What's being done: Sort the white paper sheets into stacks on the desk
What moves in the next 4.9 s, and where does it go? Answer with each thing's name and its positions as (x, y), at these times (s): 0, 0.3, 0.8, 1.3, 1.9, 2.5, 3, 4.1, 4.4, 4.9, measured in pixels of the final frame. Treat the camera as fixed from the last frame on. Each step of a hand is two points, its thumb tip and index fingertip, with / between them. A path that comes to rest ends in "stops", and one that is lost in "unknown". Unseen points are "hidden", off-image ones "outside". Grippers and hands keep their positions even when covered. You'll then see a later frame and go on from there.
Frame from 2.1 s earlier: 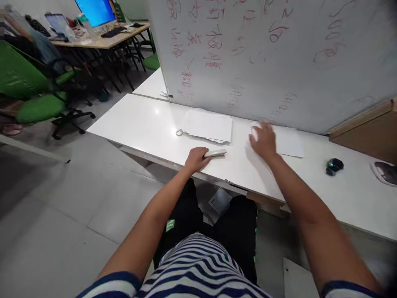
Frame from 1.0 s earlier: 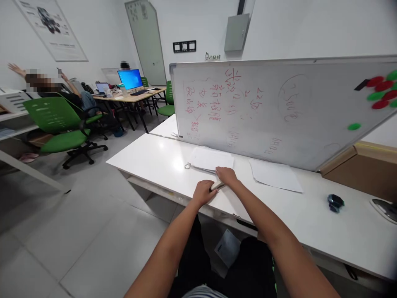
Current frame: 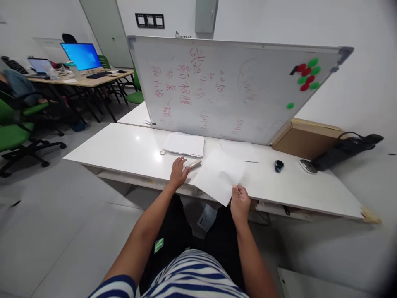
white paper sheets: (218, 175) (220, 204) (227, 206) (230, 184) (233, 183) (240, 194) (241, 184) (236, 187) stops
left hand: (188, 168)/(187, 162) (205, 193)/(198, 185) (212, 194)/(208, 193) (188, 157)/(191, 148) (180, 145)/(181, 146) (230, 211)/(231, 208) (195, 153)/(194, 149) (186, 148)/(184, 150) (188, 145)/(183, 149) (190, 147)/(187, 154)
right hand: (234, 187)/(232, 187) (231, 205)/(228, 207) (241, 210)/(238, 211) (239, 201)/(229, 194) (233, 203)/(238, 193) (234, 206)/(232, 198) (242, 195)/(240, 196) (235, 198)/(235, 200) (235, 200)/(235, 201) (239, 200)/(236, 199)

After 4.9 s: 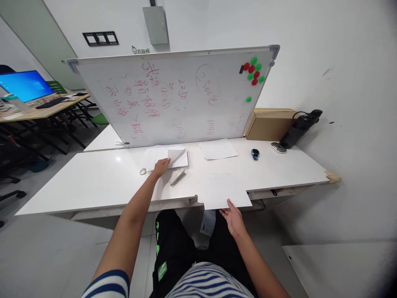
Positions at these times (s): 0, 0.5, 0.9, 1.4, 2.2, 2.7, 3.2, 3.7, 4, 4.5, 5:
white paper sheets: (223, 190) (220, 193) (220, 198) (218, 196) (207, 180) (203, 182) (201, 184) (220, 206) (223, 213) (223, 211) (209, 200)
left hand: (170, 159)/(169, 166) (209, 192)/(210, 190) (222, 211)/(220, 199) (197, 201)/(197, 204) (193, 181)/(191, 178) (190, 178)/(188, 175) (196, 183)/(196, 178) (209, 197)/(208, 194) (213, 200)/(212, 198) (184, 173)/(183, 178) (185, 171)/(182, 178)
right hand: (228, 200)/(226, 199) (220, 202)/(219, 202) (247, 207)/(238, 202) (236, 202)/(235, 198) (225, 186)/(225, 181) unknown

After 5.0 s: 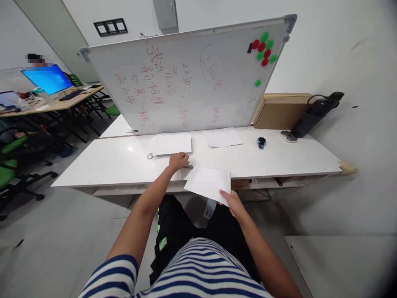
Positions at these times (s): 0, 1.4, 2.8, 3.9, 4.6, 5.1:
white paper sheets: (208, 183) (206, 182) (206, 184) (223, 185) (225, 133) (224, 138)
left hand: (188, 156)/(185, 163) (196, 157)/(193, 160) (193, 153)/(193, 156) (175, 159)/(178, 161) (182, 160)/(181, 161) (182, 160)/(180, 163)
right hand: (219, 190)/(219, 192) (216, 188)/(217, 190) (217, 189)/(218, 190) (234, 191)/(235, 192) (234, 137)/(237, 138) (231, 141)/(231, 140)

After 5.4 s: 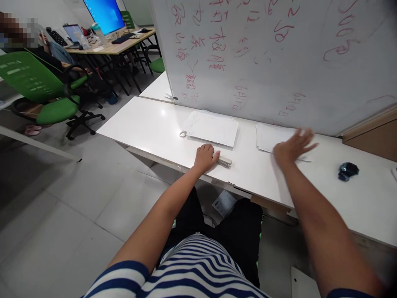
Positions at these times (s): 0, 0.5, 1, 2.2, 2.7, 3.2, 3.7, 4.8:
white paper sheets: hidden (212, 126) (209, 128) (339, 238) (329, 247) (310, 239) (303, 234) (304, 239)
left hand: (219, 152)/(214, 154) (219, 154)/(216, 155) (218, 154)/(215, 156) (208, 144)/(210, 132) (200, 142)/(202, 137) (199, 131)/(202, 126) (205, 140)/(204, 136) (206, 136)/(202, 138)
right hand: (280, 143)/(295, 129) (215, 142)/(215, 136) (217, 141)/(217, 142) (338, 260)/(321, 245) (330, 266)/(316, 256) (317, 257)/(305, 249) (310, 252)/(300, 246) (311, 256)/(299, 250)

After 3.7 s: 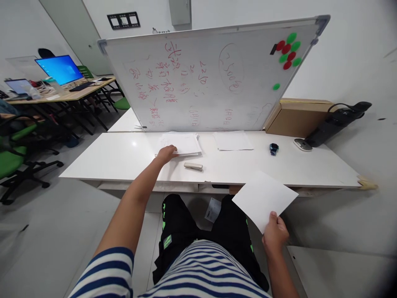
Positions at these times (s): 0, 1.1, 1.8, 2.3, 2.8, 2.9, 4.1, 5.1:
white paper sheets: (264, 200) (265, 203) (270, 198) (233, 173) (244, 179) (245, 180) (224, 171) (229, 173)
white paper sheet: (185, 145) (184, 143) (175, 124) (206, 144) (250, 181) (251, 181) (259, 175) (293, 195)
left hand: (178, 155)/(177, 152) (178, 151)/(176, 154) (173, 135)/(172, 139) (203, 153)/(202, 157) (235, 192)/(236, 189) (235, 192)/(236, 189) (202, 155)/(202, 157) (222, 185)/(222, 184)
right hand: (273, 212)/(269, 213) (273, 214)/(269, 215) (280, 209)/(277, 206) (231, 190)/(229, 184) (253, 187)/(247, 180) (261, 191)/(249, 183) (271, 191)/(263, 194) (300, 213)/(295, 211)

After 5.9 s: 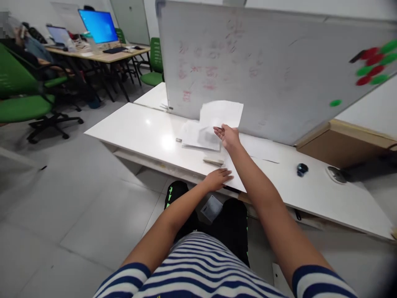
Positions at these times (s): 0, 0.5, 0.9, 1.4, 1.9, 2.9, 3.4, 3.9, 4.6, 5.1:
white paper sheets: (234, 175) (233, 173) (247, 178) (245, 199) (246, 210) (250, 187) (248, 194) (245, 195) (252, 170) (251, 174)
white paper sheet: (221, 118) (210, 134) (207, 136) stops
left hand: (224, 186)/(232, 177) (223, 184)/(232, 177) (223, 184)/(232, 182) (219, 200)/(230, 197) (225, 192)/(222, 196) (226, 185)/(221, 188) (227, 195)/(222, 198) (235, 198)/(233, 195) (244, 168)/(241, 169) (242, 170)/(238, 172)
right hand: (220, 125)/(223, 126) (228, 139)/(231, 140) (272, 189)/(281, 189) (258, 210)/(255, 206) (265, 214)/(260, 210) (279, 195)/(285, 193) (266, 203)/(263, 199) (261, 204)/(257, 199) (261, 176)/(258, 171) (259, 185)/(256, 181)

